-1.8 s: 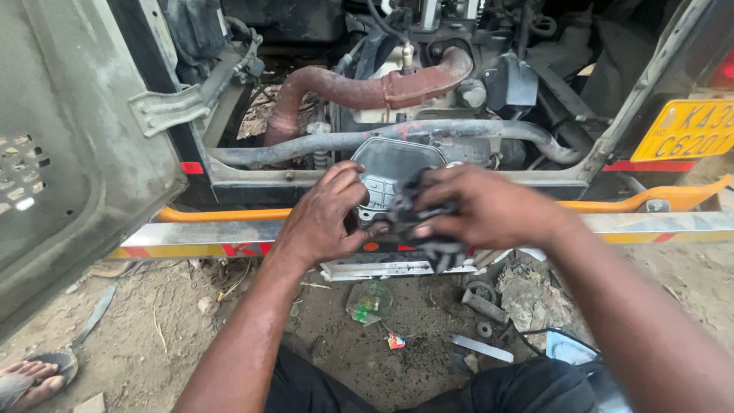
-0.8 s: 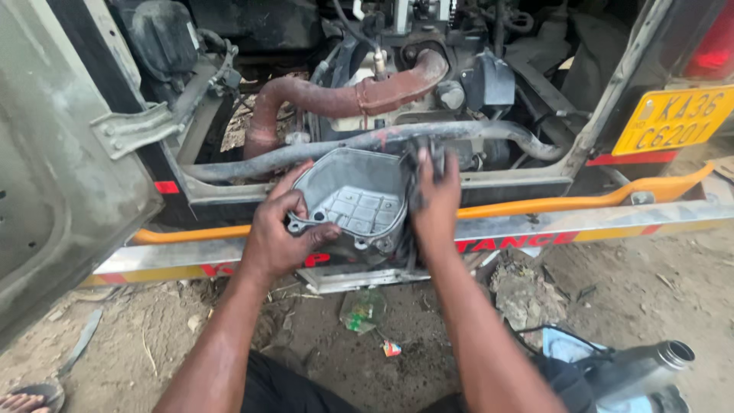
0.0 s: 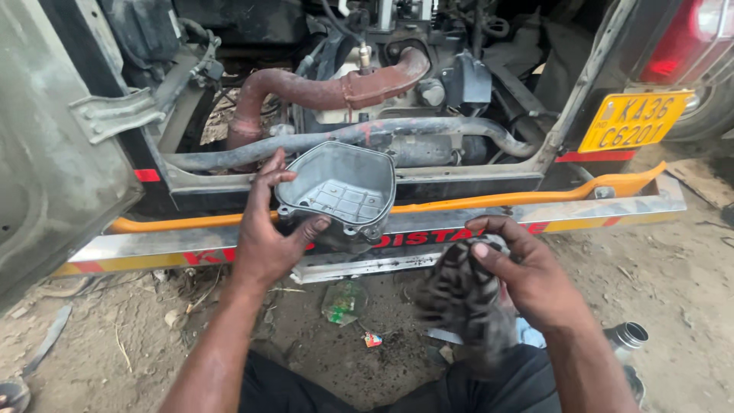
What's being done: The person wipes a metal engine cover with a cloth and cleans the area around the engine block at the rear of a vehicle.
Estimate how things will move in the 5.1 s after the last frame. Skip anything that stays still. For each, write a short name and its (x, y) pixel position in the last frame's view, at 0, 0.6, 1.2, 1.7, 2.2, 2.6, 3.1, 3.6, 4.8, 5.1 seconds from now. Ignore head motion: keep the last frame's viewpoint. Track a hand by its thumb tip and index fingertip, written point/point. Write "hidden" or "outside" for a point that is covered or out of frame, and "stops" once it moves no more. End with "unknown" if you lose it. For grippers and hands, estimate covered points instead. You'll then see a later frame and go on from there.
grey metal engine cover: (337, 193) (340, 192) (340, 192) (353, 200) (387, 199) (417, 199) (418, 186) (408, 184) (403, 177) (401, 180)
black and grey patterned cloth: (464, 301) (409, 316) (467, 333) (455, 270) (423, 305) (482, 280) (469, 264) (459, 252) (449, 240) (440, 244)
left hand: (329, 223)/(291, 179) (416, 274)/(411, 263) (327, 255)/(320, 263) (335, 207)/(309, 188) (377, 202)/(329, 171) (388, 197)/(386, 145) (408, 185)/(408, 131) (406, 183)/(407, 129) (402, 185)/(408, 132) (377, 182)/(383, 130)
right hand: (474, 247)/(467, 229) (455, 284)/(452, 252) (515, 230)/(506, 245) (433, 171)/(433, 163) (430, 199)/(426, 186) (469, 149)/(472, 134) (451, 137)/(453, 133) (442, 140)/(433, 139) (439, 151)/(425, 145) (455, 155)/(446, 145)

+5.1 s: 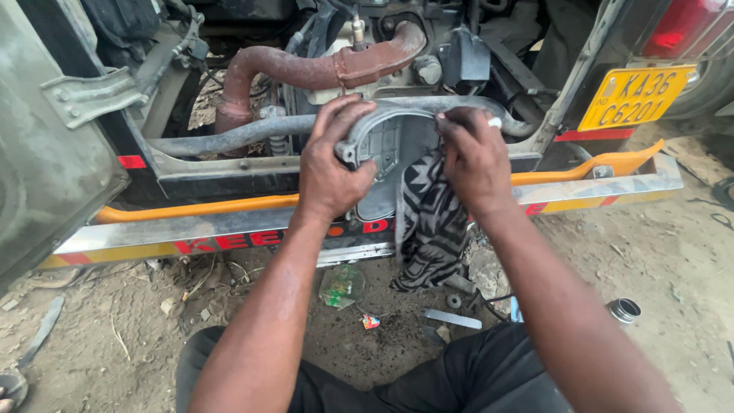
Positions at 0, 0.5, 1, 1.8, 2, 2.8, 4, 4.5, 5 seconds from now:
grey metal engine cover: (392, 158) (384, 159) (376, 158) (362, 154) (366, 150) (363, 153) (358, 143) (357, 142) (359, 130)
black and grey patterned cloth: (432, 224) (430, 234) (425, 247) (379, 276) (381, 278) (364, 287) (358, 289) (355, 288) (350, 263)
left hand: (368, 161)/(372, 106) (359, 163)/(363, 107) (346, 158)/(344, 105) (332, 163)/(314, 112) (334, 161)/(313, 112) (300, 154)/(310, 118) (295, 152)/(305, 125) (292, 152)/(302, 118) (294, 151)/(306, 118)
right hand: (447, 132)/(438, 121) (439, 133)/(439, 126) (435, 164)/(435, 160) (405, 202)/(408, 188) (401, 203)/(399, 195) (369, 231)/(367, 219) (353, 205)/(351, 202) (344, 198)/(344, 192) (339, 153)/(338, 147)

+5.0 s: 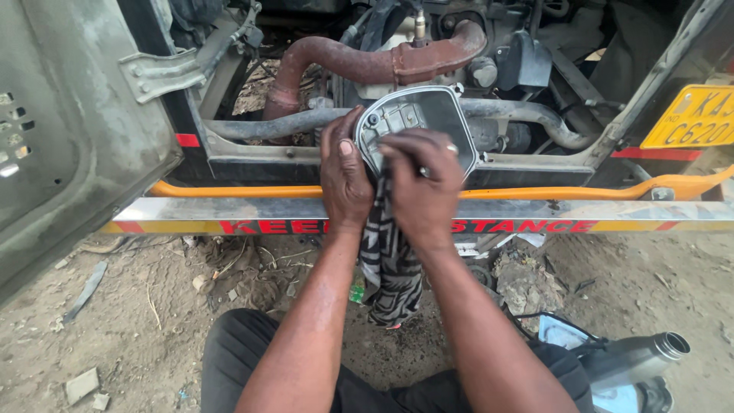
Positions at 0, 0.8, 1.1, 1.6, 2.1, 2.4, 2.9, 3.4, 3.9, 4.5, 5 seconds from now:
grey metal engine cover: (415, 128) (416, 158) (437, 151) (423, 174) (424, 173) (425, 173) (428, 161) (417, 169) (407, 165) (417, 217) (429, 274)
black and grey patterned cloth: (390, 262) (488, 317) (387, 223) (487, 224) (424, 323) (458, 296) (420, 253) (478, 245) (415, 288) (486, 248) (498, 339)
left hand: (345, 144)/(357, 112) (342, 146)/(357, 120) (349, 152)/(362, 122) (350, 152)/(366, 124) (347, 145)/(366, 129) (345, 146)/(365, 131) (377, 174)/(402, 165) (361, 193)/(371, 193) (354, 178)/(368, 174) (358, 215)/(363, 221) (376, 243)/(382, 234)
right hand: (389, 150)/(390, 144) (507, 283)/(510, 272) (386, 200)/(399, 155) (550, 183)/(544, 180) (478, 267)/(465, 263) (490, 237)/(485, 234) (411, 277)/(426, 237) (429, 263)/(469, 203) (453, 209)/(478, 179) (499, 229)/(502, 201) (503, 224)/(498, 210)

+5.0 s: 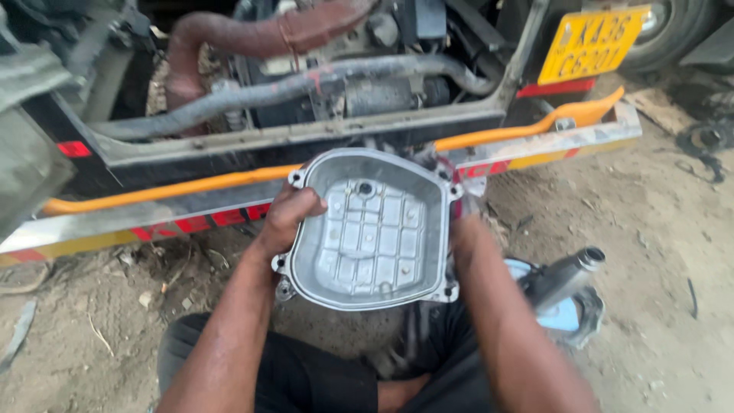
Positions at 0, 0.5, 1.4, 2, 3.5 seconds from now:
grey metal engine cover: (369, 229) (360, 248) (358, 239) (354, 259) (358, 137)
black and grey patterned cloth: (442, 275) (437, 209) (414, 194) (443, 154) (452, 94)
left hand: (311, 210)/(315, 201) (301, 217)/(311, 216) (302, 222)/(324, 203) (292, 241)/(322, 203) (296, 106)/(284, 104)
right hand: (428, 167)/(424, 156) (420, 177)/(402, 174) (426, 148)/(415, 123) (454, 104)/(440, 94) outside

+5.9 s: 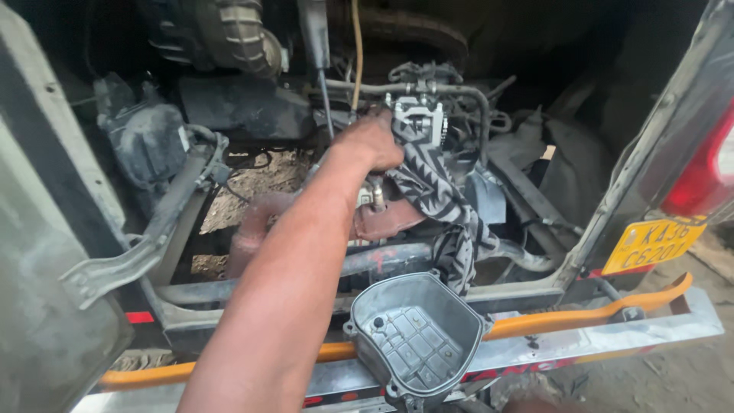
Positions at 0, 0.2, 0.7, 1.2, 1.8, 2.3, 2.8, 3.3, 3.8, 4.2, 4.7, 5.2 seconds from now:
left hand: (390, 146)/(384, 111) (376, 152)/(375, 144) (330, 133)/(344, 111) (293, 254)/(290, 231) (292, 244)/(283, 231) (334, 188)/(330, 176) (376, 155)/(376, 136) (362, 160)/(358, 121) (366, 165)/(363, 123) (357, 162)/(348, 116) stops
right hand: outside/(514, 388) (508, 219)/(490, 186) (409, 139)/(416, 134) (376, 114)/(381, 105) (390, 118)/(392, 104) (372, 134)/(375, 120) (403, 126)/(410, 106) (384, 150)/(390, 132) (383, 128)/(394, 117) (395, 98)/(403, 88) (379, 127)/(387, 113) (401, 108)/(409, 97)

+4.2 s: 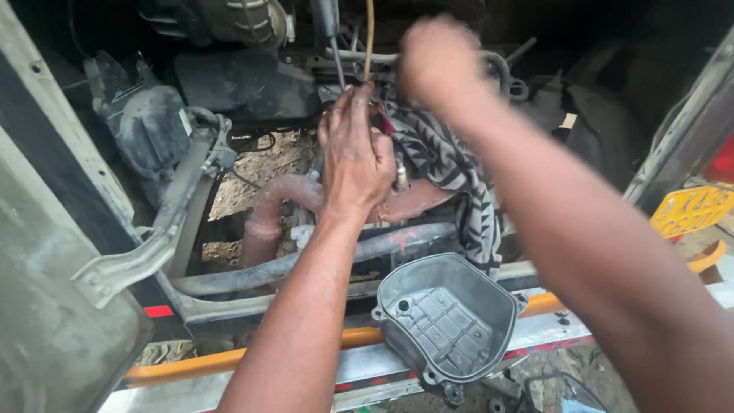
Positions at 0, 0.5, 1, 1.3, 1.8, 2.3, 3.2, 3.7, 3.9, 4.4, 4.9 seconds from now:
black and grey patterned cloth: (456, 178) (456, 178) (456, 178) (456, 178) (456, 178) (456, 178) (499, 141) (487, 166) (491, 160) (488, 170) (476, 160)
flat metal scraper blade: hidden hidden hidden hidden hidden hidden outside (441, 73) (444, 61) (511, 1) (442, 51)
left hand: (376, 134)/(365, 82) (380, 137)/(369, 86) (375, 135)/(367, 87) (377, 138)/(369, 91) (374, 129)/(367, 94) (375, 130)/(367, 91) (370, 134)/(365, 95) (365, 134)/(362, 92) (362, 135)/(353, 93) (365, 136)/(357, 96) (364, 136)/(359, 95)
right hand: (415, 62)/(424, 50) (396, 96)/(404, 79) (422, 73)/(431, 60) (383, 82)/(390, 73) (391, 50)/(403, 39) (392, 82)/(392, 72) (495, 19)/(482, 24) (422, 99)/(422, 90) (436, 62)/(430, 59) (457, 60)/(446, 51) (469, 86)/(453, 60)

